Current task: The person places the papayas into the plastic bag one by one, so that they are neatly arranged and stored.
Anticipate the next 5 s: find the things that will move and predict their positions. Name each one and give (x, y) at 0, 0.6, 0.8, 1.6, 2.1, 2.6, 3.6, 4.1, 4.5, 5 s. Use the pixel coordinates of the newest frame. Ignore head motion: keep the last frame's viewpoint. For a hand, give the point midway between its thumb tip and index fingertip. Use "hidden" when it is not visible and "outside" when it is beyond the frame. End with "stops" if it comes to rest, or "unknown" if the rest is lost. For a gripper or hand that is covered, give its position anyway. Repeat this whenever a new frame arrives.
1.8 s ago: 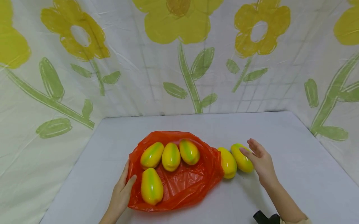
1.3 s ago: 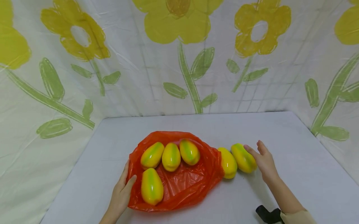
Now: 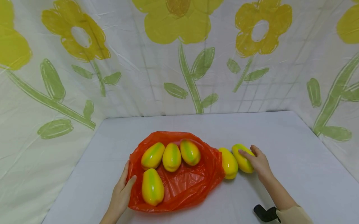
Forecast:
yellow papaya with green stripe: (243, 158) (244, 158) (244, 158) (244, 158) (245, 159) (248, 155) (243, 155) (236, 157) (227, 161) (216, 164)

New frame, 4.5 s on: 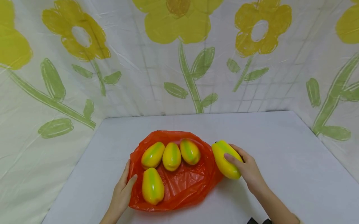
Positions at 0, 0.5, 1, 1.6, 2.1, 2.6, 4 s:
yellow papaya with green stripe: (227, 160) (216, 163) (195, 164) (175, 176) (174, 183) (176, 185) (175, 182)
right hand: (225, 149) (212, 151) (191, 153) (173, 162) (170, 171) stops

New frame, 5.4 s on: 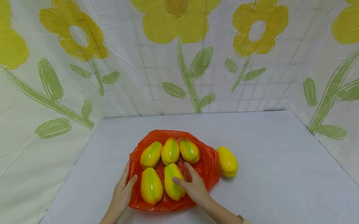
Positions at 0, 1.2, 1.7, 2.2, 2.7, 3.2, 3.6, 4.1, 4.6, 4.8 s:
right hand: (177, 169) (195, 156) (217, 147) (232, 146) (234, 148) (231, 151) (227, 153) (224, 154) stops

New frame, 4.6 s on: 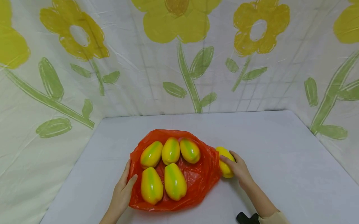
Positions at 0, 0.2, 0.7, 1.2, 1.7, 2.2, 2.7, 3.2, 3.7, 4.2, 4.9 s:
yellow papaya: (226, 162) (226, 162) (226, 163) (231, 161) (231, 151) (212, 154) (195, 165) (192, 173) (197, 178) (200, 175) (194, 173)
right hand: (223, 154) (223, 155) (224, 156) (230, 152) (233, 143) (212, 145) (193, 156) (189, 161) (195, 166) (197, 165) (190, 164)

